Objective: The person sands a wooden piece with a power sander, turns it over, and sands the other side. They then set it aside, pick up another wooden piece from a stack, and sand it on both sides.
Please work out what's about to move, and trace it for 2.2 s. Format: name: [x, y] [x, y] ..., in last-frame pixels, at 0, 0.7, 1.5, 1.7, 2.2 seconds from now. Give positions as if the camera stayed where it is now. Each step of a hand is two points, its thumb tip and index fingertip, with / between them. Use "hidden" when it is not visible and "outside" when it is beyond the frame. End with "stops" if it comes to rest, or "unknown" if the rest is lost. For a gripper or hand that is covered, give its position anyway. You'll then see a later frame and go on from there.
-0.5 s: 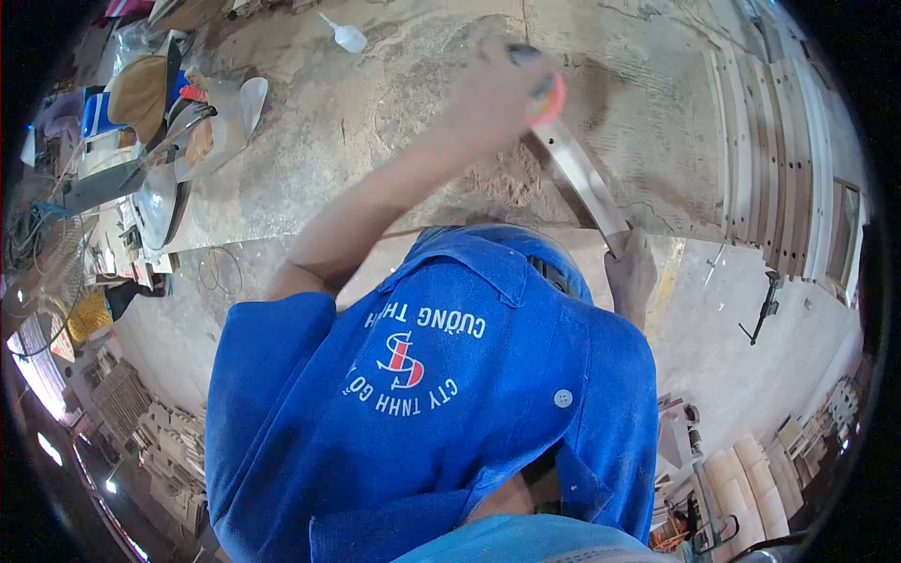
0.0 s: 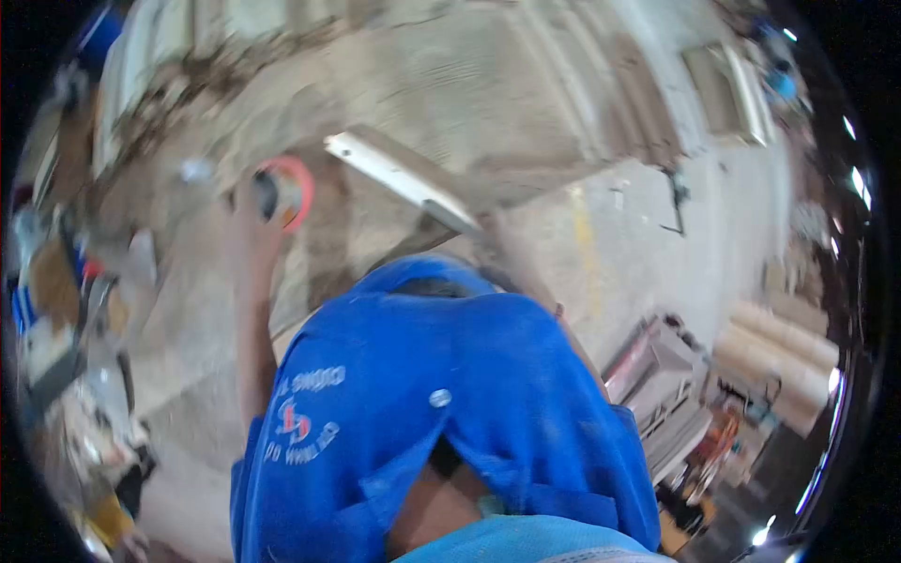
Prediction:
curved pale wooden slat: [408, 183] [566, 55] [590, 85] stops
right hand: [465, 246]/[480, 224] [588, 115]/[599, 91] [654, 176]/[654, 171] [689, 187]/[679, 172] [699, 163]/[676, 138]

